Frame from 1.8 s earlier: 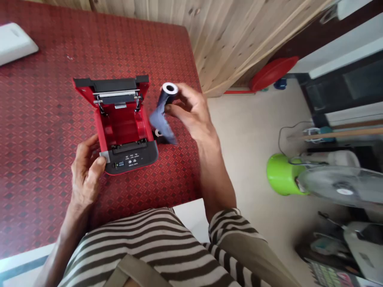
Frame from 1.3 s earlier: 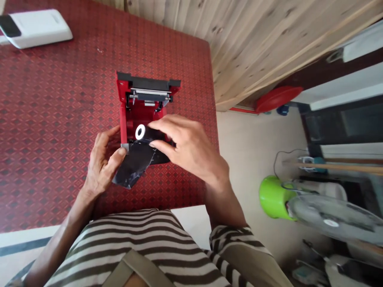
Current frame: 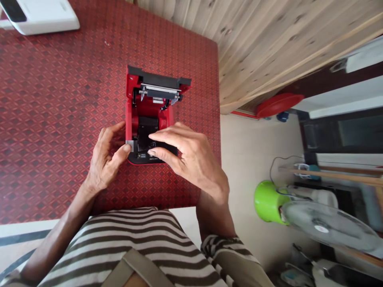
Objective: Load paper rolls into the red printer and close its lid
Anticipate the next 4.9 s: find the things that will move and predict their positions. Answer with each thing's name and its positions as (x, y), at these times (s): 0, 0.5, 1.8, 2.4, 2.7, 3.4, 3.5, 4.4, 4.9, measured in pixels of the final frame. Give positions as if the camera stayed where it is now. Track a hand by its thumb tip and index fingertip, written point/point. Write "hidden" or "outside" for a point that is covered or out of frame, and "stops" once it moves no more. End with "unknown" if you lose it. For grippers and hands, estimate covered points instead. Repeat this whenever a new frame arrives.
red and black printer: (153, 120) (154, 119) (153, 119) (151, 120) (151, 119) (151, 119) (150, 119) (164, 126) (164, 126)
black paper roll with white end: (148, 128) (147, 126) (145, 125) (148, 124) (148, 124) (149, 126) (150, 125) (157, 127) (156, 126)
left hand: (131, 144)/(128, 125) (131, 144)/(128, 125) (131, 145)/(128, 125) (129, 145)/(127, 126) (129, 145)/(128, 127) (129, 146)/(128, 127) (129, 145)/(128, 127) (148, 110)/(143, 52) (135, 79)/(129, 38)
right hand: (148, 151)/(147, 140) (135, 147)/(145, 139) (152, 119)/(146, 119) (140, 143)/(139, 142) (144, 140)/(144, 146) (159, 126)/(150, 132) (157, 134)/(147, 139) (163, 157)/(153, 157) (161, 155)/(149, 154)

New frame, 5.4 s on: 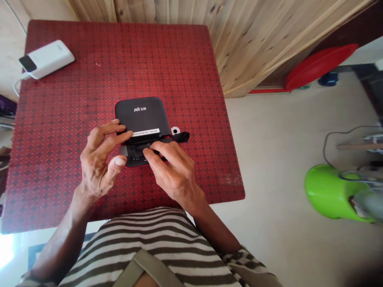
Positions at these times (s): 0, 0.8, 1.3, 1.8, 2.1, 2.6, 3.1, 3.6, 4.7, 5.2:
red and black printer: (144, 132) (143, 132) (143, 132) (143, 132) (143, 132) (144, 132) (144, 132) (140, 126) (138, 127) (138, 127)
left hand: (124, 161)/(134, 135) (143, 175)/(138, 140) (111, 144)/(114, 144) (121, 146)/(120, 149) (122, 145)/(121, 148) (125, 147)/(121, 150) (126, 147)/(120, 150) (124, 147)/(120, 152) (145, 170)/(119, 135) (143, 172)/(118, 134)
right hand: (153, 156)/(143, 154) (152, 157)/(144, 153) (167, 156)/(162, 146) (172, 152)/(166, 145) (171, 152)/(163, 145) (170, 152)/(163, 146) (170, 150)/(161, 144) (162, 149)/(151, 143) (134, 117)/(130, 122) (139, 124)/(127, 119)

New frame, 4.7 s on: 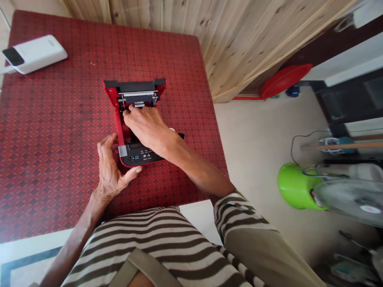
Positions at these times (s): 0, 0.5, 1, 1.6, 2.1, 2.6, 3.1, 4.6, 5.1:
black paper roll with white end: (135, 130) (135, 128) (208, 68) (170, 110) stops
black paper roll with white end: (172, 132) (172, 132) (172, 132) (172, 132) (174, 135) (195, 129) (151, 175) (135, 145) (133, 151)
left hand: (143, 170)/(117, 135) (142, 172)/(117, 133) (141, 170)/(117, 132) (141, 171)/(118, 131) (142, 168)/(119, 131) (134, 174)/(111, 132) (153, 189)/(135, 147) (124, 186)/(124, 180) (126, 186)/(124, 189)
right hand: (133, 118)/(127, 122) (138, 125)/(126, 119) (197, 75)/(201, 64) (169, 117)/(166, 107) (176, 136)/(166, 128) (183, 141)/(184, 135) (157, 186)/(150, 155) (151, 159)/(148, 138) (147, 161)/(141, 147)

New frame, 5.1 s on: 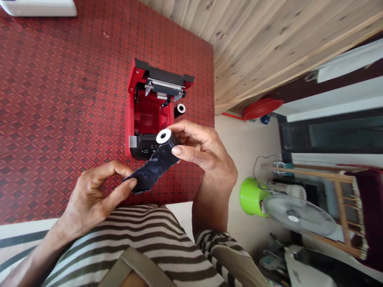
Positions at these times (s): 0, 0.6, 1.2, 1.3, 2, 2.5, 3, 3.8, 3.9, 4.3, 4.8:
black paper roll with white end: (168, 143) (161, 124) (148, 118) (148, 118) (148, 120) (147, 122) (151, 125) (156, 125) stops
left hand: (132, 179)/(130, 182) (145, 176)/(147, 177) (144, 170)/(146, 172) (144, 170)/(146, 172) (143, 170)/(145, 172) (142, 171)/(145, 172) (140, 169)/(143, 172) (154, 157)/(165, 143) (152, 159)/(164, 146) (131, 156)/(142, 148) (135, 153)/(144, 144)
right hand: (170, 157)/(163, 141) (159, 127)/(155, 119) (153, 119)/(147, 118) (154, 119)/(146, 119) (157, 121)/(144, 120) (156, 118)/(142, 119) (143, 145)/(139, 135) (164, 153)/(156, 149) (163, 154)/(156, 148) (166, 155)/(159, 150) (172, 155)/(167, 148)

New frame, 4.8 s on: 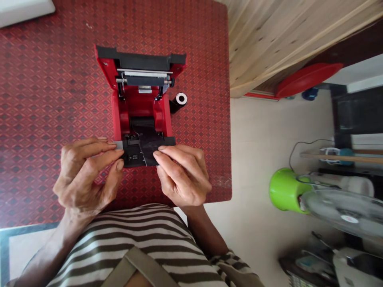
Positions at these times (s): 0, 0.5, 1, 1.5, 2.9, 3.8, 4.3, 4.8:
red and black printer: (142, 114) (142, 114) (142, 118) (144, 123) (140, 124) (142, 126) (144, 125) (146, 126)
left hand: (119, 161)/(123, 153) (98, 120)/(79, 90) (118, 43)/(116, 57) (124, 112)/(131, 104) (128, 131)/(114, 83) (128, 131)/(113, 85) (131, 132)/(117, 88) (120, 136)/(116, 91)
right hand: (159, 161)/(150, 156) (152, 163)/(145, 158) (152, 162)/(144, 157) (151, 163)/(147, 163) (159, 154)/(157, 130) (158, 172)/(169, 133) (158, 170)/(173, 134) (153, 166)/(181, 125)

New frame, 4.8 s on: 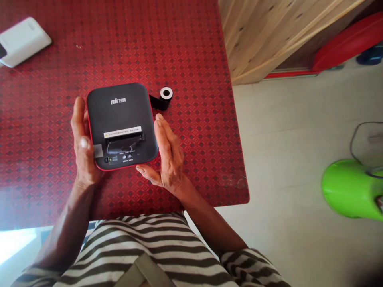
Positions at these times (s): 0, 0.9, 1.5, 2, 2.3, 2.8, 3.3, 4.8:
black paper roll with white end: (165, 96) (165, 96) (165, 96) (165, 96) (165, 96) (165, 96) (165, 96) (121, 127)
black paper roll with white end: hidden hidden hidden (122, 124) (121, 126) (121, 123) (182, 115) hidden
left hand: (86, 140)/(84, 99) (87, 140)/(95, 108) (101, 146)/(93, 106) (94, 147)/(86, 109) (14, 147)/(15, 128) (80, 138)/(82, 132) (86, 139)/(88, 134) (77, 142)/(83, 138)
right hand: (134, 167)/(153, 122) (137, 170)/(153, 123) (138, 169)/(152, 123) (152, 154)/(165, 113) (126, 120)/(121, 124) (119, 119)/(122, 125) (175, 124)/(179, 113) (125, 130)/(121, 130)

